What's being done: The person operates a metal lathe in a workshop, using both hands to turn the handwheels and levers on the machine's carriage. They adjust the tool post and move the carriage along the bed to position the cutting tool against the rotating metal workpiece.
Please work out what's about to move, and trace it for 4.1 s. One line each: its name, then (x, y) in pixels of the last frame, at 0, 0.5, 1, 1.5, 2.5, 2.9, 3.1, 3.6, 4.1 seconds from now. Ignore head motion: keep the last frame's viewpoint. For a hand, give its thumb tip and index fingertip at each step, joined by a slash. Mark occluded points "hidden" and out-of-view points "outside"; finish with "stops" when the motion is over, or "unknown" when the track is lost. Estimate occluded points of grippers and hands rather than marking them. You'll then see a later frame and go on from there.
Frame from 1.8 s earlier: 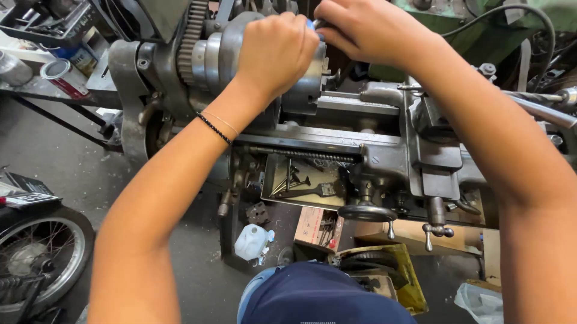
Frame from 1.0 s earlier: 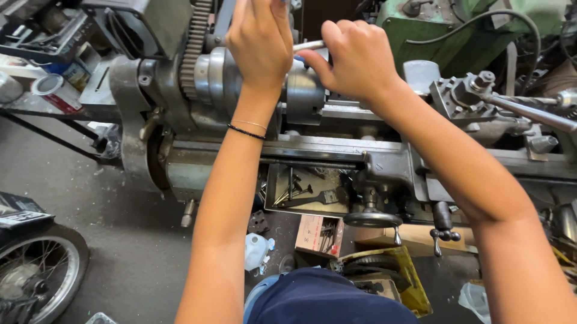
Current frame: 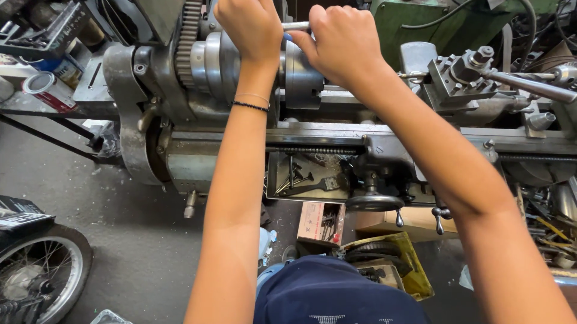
T-handle chuck key: (290, 26) (291, 25) (292, 19) (313, 19) (322, 169) (320, 173) stops
left hand: outside/(253, 8) outside/(255, 10) (277, 8)/(272, 22) (308, 3)/(296, 23) (320, 182)/(319, 174) (319, 187)/(315, 186) (333, 185)/(334, 177) (388, 204)/(388, 190) (402, 205)/(401, 194)
right hand: (291, 35)/(326, 34) (297, 27)/(327, 32) (297, 25)/(327, 30) (329, 43)/(344, 42) (330, 210)/(325, 195) (399, 215)/(394, 211) (440, 224)/(468, 210) (463, 223)/(437, 213) (421, 216)/(422, 231)

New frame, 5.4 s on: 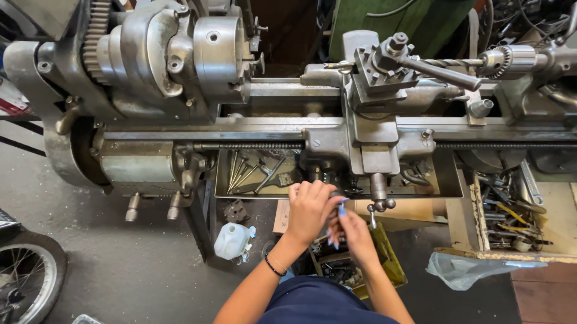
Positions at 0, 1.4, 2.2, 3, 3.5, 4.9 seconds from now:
round steel carriage handwheel: (323, 194) (305, 194) (297, 196) (287, 197) (285, 197) (279, 197)
steel cross-slide ball crank: (381, 205) (381, 205) (381, 205) (381, 205) (381, 205) (322, 205)
lathe carriage with tool post: (374, 132) (359, 130) (346, 133) (337, 133) (334, 134) (329, 133)
left hand: (342, 198)/(334, 192) (288, 186)/(296, 183) (289, 178)/(297, 175) (273, 185)/(280, 182) (281, 188)/(285, 183) (268, 197)/(273, 193)
right hand: (339, 212)/(331, 222) (301, 207)/(307, 223) (296, 210)/(304, 225) (300, 218)/(304, 233) (277, 224)/(285, 212) (317, 222)/(318, 225)

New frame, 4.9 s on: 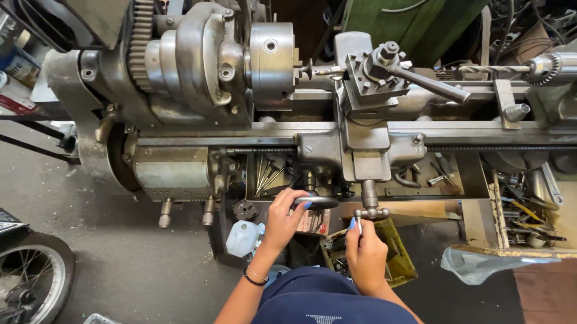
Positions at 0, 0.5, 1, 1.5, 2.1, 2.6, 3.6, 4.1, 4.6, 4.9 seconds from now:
left hand: (307, 203)/(308, 198) (307, 204)/(309, 198) (310, 204)/(312, 197) (310, 200)/(313, 191) (314, 198)/(317, 190) (310, 197)/(314, 189) (314, 193)/(317, 186) (312, 197)/(315, 189) (312, 196)/(315, 188) (335, 209)/(325, 195)
right hand: (353, 226)/(353, 229) (362, 228)/(360, 226) (371, 230)/(372, 225) (379, 225)/(378, 231) (363, 228)/(364, 231) (365, 229)/(364, 228) (375, 232)/(373, 239) (380, 227)/(377, 239) (382, 228)/(379, 239) (364, 231)/(352, 237)

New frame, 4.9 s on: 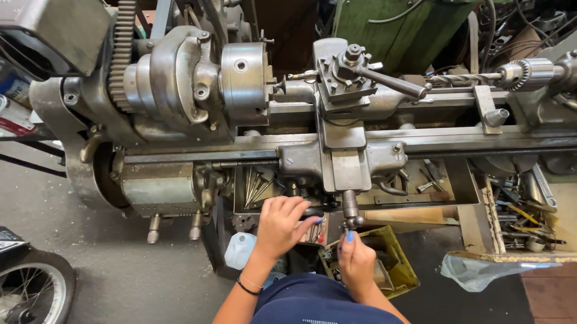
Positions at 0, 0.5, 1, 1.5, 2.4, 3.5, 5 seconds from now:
lathe carriage with tool post: (343, 138) (342, 139) (342, 139) (341, 136) (341, 135) (327, 148) (327, 148)
left hand: (318, 219)/(309, 205) (309, 214)/(301, 210) (309, 214)/(300, 210) (296, 214)/(290, 209) (287, 212)/(283, 208) (63, 144)/(36, 121) outside
right hand: (350, 241)/(340, 247) (339, 242)/(336, 250) (366, 237)/(364, 249) (355, 238)/(352, 246) (311, 237)/(320, 235) (105, 169)/(117, 164) outside/(28, 35)

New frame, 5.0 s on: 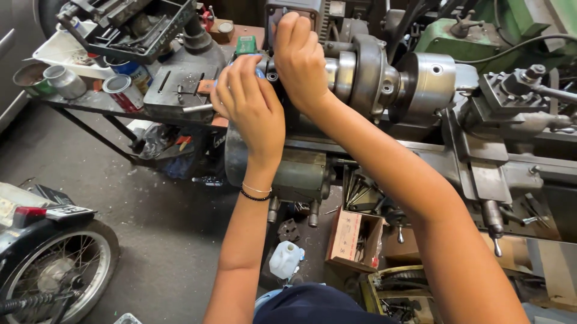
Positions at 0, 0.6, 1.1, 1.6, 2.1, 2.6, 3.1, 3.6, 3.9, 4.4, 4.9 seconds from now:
round steel carriage handwheel: (386, 214) (386, 214) (386, 214) (419, 216) (411, 215) (411, 214) (406, 214) (403, 213) (403, 215) (427, 216) (428, 217)
lathe carriage with tool post: (485, 151) (485, 151) (485, 151) (474, 149) (473, 150) (475, 147) (466, 147) (467, 147) (465, 147) (486, 149) (485, 149)
left hand: (256, 76)/(260, 57) (264, 82)/(258, 65) (396, 197)/(397, 188) (454, 228)/(445, 212) (450, 223)/(439, 214) (452, 221)/(445, 214) (446, 224)/(436, 216) (450, 224)/(440, 216) stops
right hand: (274, 23)/(298, 15) (288, 25)/(289, 27) (397, 180)/(393, 179) (405, 234)/(393, 242) (392, 221)/(387, 227) (388, 221)/(381, 232) (377, 222)/(371, 229) (378, 223)/(368, 223) (376, 225)/(366, 223) (498, 236)/(461, 231) (483, 222)/(480, 233)

